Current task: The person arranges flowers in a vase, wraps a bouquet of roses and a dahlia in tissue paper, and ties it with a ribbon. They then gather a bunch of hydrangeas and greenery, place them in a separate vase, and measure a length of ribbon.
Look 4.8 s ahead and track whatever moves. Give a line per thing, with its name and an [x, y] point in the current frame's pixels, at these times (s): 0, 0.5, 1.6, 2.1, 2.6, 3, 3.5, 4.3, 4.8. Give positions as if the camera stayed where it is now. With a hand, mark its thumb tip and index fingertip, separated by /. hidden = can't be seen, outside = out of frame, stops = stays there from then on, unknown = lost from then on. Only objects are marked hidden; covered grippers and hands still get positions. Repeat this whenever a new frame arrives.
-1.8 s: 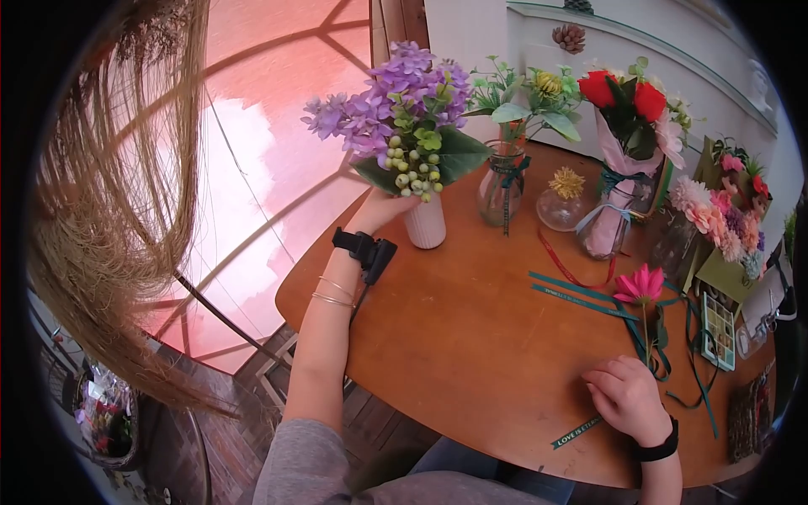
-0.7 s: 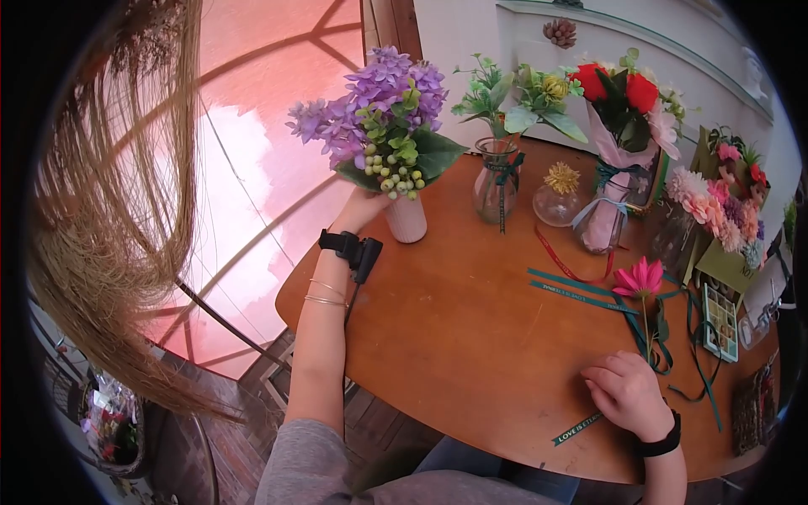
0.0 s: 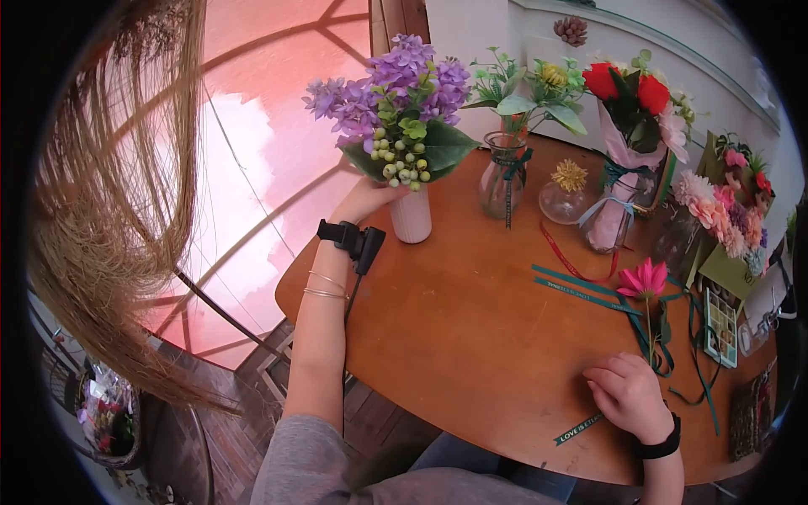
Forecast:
left hand: [410, 186]/[405, 167] [411, 186]/[407, 167] [408, 179]/[404, 162] [408, 181]/[405, 162] [394, 189]/[395, 167] [410, 230]/[409, 190] [418, 228]/[410, 188] [406, 227]/[395, 197] [395, 235]/[384, 235]
right hand: [596, 385]/[595, 377] [598, 384]/[596, 376] [598, 385]/[596, 377] [597, 385]/[596, 377] [598, 385]/[598, 378] [602, 383]/[602, 377] [602, 383]/[604, 380] [604, 381]/[609, 381] [673, 326]/[674, 332]

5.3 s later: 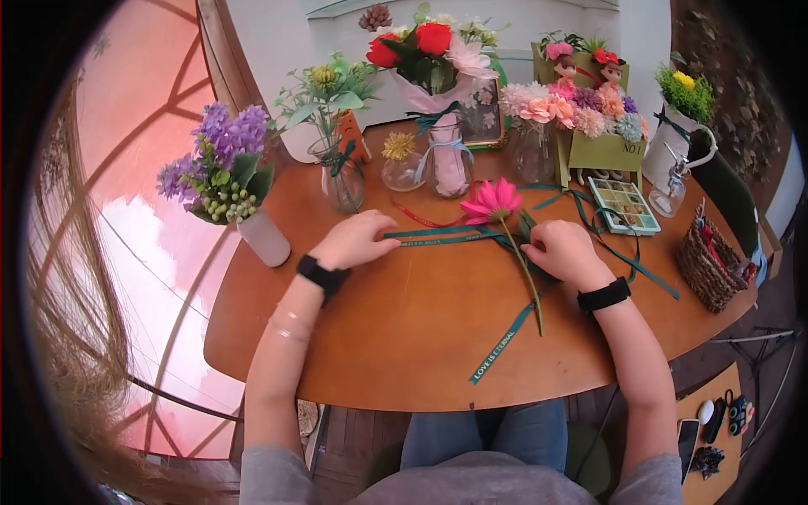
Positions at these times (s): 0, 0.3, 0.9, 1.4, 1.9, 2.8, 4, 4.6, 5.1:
teal lettered ribbon: [467, 239] [467, 239] [473, 236] [498, 237] [478, 238] [453, 206] [469, 272] [460, 272] [462, 271]
teal lettered ribbon: [461, 230] [461, 230] [467, 232] [492, 235] [473, 233] [448, 201] [467, 266] [457, 264] [462, 263]
left hand: [394, 244]/[393, 229] [413, 245]/[415, 230] [402, 236]/[403, 233] [399, 236]/[398, 232] [414, 212]/[420, 208] [302, 189]/[310, 177] [337, 269]/[335, 277] [330, 281]/[336, 274] [324, 269]/[333, 266]
right hand: [528, 247]/[542, 249] [517, 263]/[518, 253] [518, 265]/[520, 261] [553, 240]/[547, 235] [511, 260]/[506, 239] [513, 249]/[512, 256] [608, 254]/[616, 256] stops

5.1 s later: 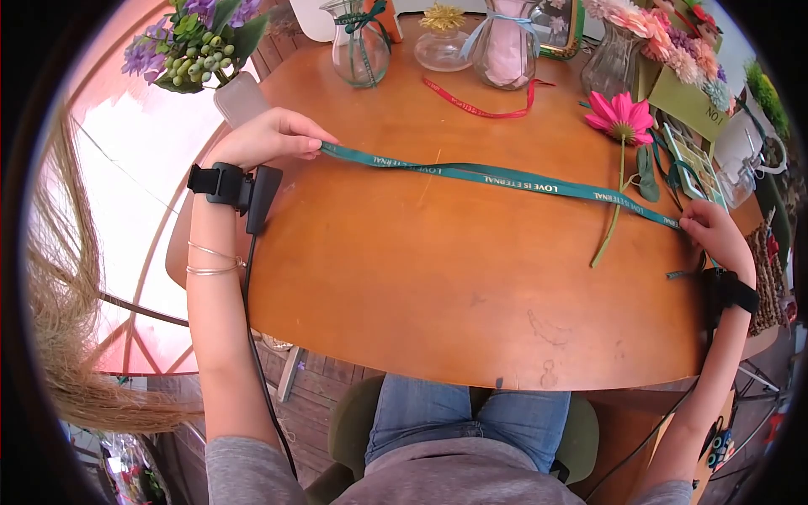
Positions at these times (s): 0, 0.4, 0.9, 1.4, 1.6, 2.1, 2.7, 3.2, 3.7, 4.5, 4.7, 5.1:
teal lettered ribbon: [505, 182] [507, 160] [508, 162] [505, 162] [506, 163] [510, 139] [507, 177] [506, 177] [517, 176] stops
teal lettered ribbon: [502, 173] [509, 153] [512, 161] [506, 159] [507, 160] [519, 131] [515, 173] [505, 173] [517, 172] [519, 169] [524, 152] [526, 160]
left hand: [315, 149]/[328, 146] [305, 146]/[316, 140] [312, 140]/[313, 145] [318, 123]/[322, 135] [317, 129]/[324, 135] [301, 117]/[306, 119] [310, 150]/[307, 155] [313, 144]/[312, 145] [319, 168]/[317, 164] [319, 131]/[315, 130] [317, 126]/[313, 127] [316, 145]/[316, 143]
right hand: [684, 222]/[687, 227] [697, 189]/[695, 186] [695, 195]/[692, 191] [693, 197]/[690, 195] [692, 196]/[689, 195] [698, 196]/[697, 191] [690, 219]/[691, 221] [691, 211]/[688, 207] [682, 226]/[681, 218] [672, 218]/[672, 207] [679, 207]/[680, 203] [687, 201]/[695, 211]

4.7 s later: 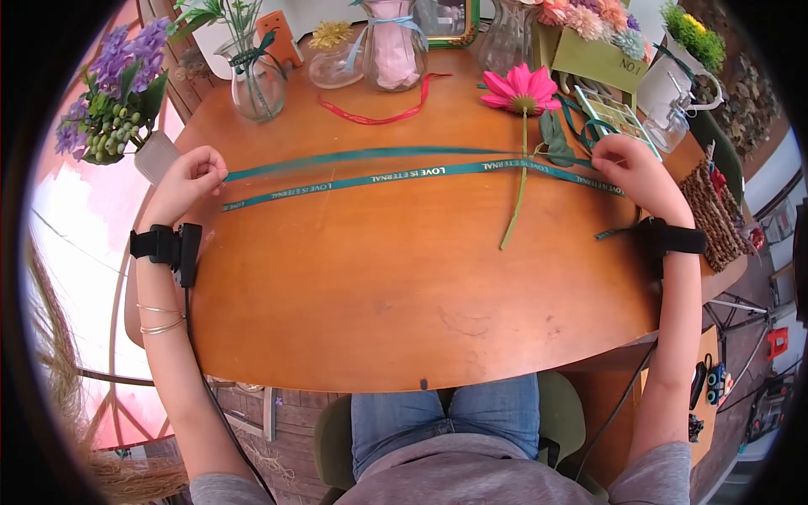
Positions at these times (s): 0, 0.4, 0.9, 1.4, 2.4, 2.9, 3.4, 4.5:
teal lettered ribbon: [410, 151] [416, 159] [418, 170] [418, 173] [402, 174] [405, 175] [423, 175] [417, 177]
left hand: [223, 172]/[220, 173] [226, 189]/[226, 187] [226, 198]/[225, 197] [225, 203]/[221, 201] [224, 208]/[220, 205] [224, 213]/[221, 211] [257, 211]/[253, 204] [245, 216]/[243, 205]
right hand: [598, 165]/[599, 161] [607, 157]/[618, 165] [608, 163]/[617, 166] [609, 169]/[609, 165] [605, 187]/[608, 180] [608, 185]/[613, 178] [608, 176]/[605, 168] [604, 174]/[606, 176]

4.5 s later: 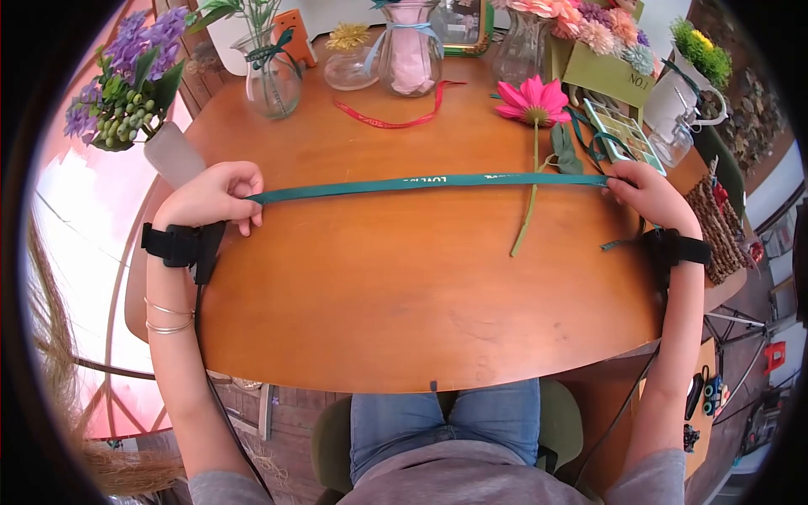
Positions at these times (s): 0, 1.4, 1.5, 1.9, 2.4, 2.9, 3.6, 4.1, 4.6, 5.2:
teal lettered ribbon: [429, 182] [431, 172] [433, 150] [434, 131] [426, 157] [425, 175] stops
teal lettered ribbon: [429, 182] [431, 166] [432, 148] [434, 127] [427, 152] [425, 174] stops
teal lettered ribbon: [600, 154] [600, 154] [600, 154] [600, 154] [600, 154] [600, 154] [665, 185] [550, 175] [490, 186] [427, 160]
left hand: [257, 211]/[255, 201] [259, 180]/[257, 187] [258, 167]/[255, 174] [248, 159]/[245, 165] [235, 176]/[236, 180] [240, 186]/[231, 186] [557, 96]/[544, 112] [600, 113]/[596, 133] [498, 271]/[469, 273] [238, 191]/[235, 198]
right hand: [611, 186]/[613, 188] [604, 188]/[608, 191] [608, 174]/[611, 178] [626, 140]/[622, 142] [627, 155]/[622, 150] [626, 176]/[628, 173] [667, 107]/[663, 108] [614, 182]/[613, 176] [569, 236]/[518, 229] [632, 184]/[631, 198]

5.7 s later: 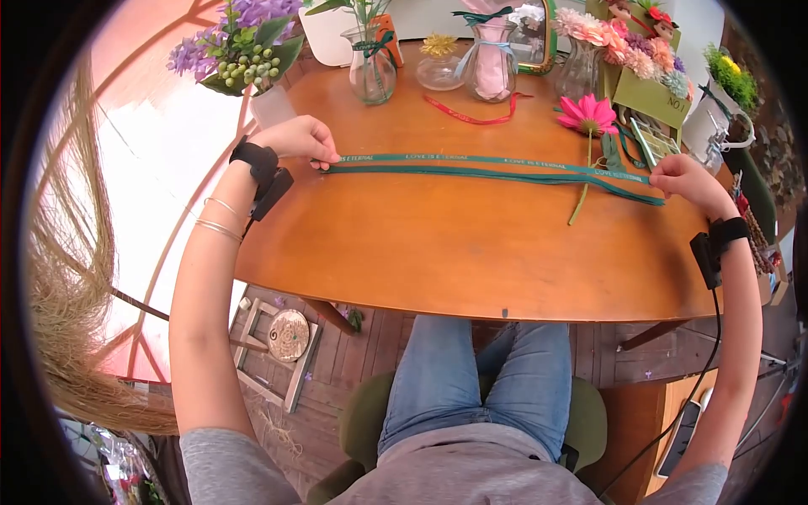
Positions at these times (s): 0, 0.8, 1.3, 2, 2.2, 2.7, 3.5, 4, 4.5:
teal lettered ribbon: [492, 160] [493, 169] [508, 168] [510, 171] [508, 172] [502, 174] stops
teal lettered ribbon: [627, 145] [627, 145] [627, 145] [627, 145] [627, 145] [627, 145] [594, 130] [560, 145] [507, 158]
left hand: [334, 157]/[330, 161] [329, 165]/[322, 166] [328, 168]/[320, 165] [327, 167]/[317, 165] [327, 167]/[314, 165] [332, 153]/[324, 146] [619, 105]/[624, 102] [463, 133]/[449, 146] [353, 155]/[355, 160]
right hand: [653, 180]/[656, 186] [653, 189]/[662, 200] [661, 189]/[665, 201] [660, 194]/[670, 206] [658, 199]/[670, 207] [644, 163]/[645, 158] [633, 122]/[625, 128] [655, 157]/[660, 168] [654, 189]/[656, 190]

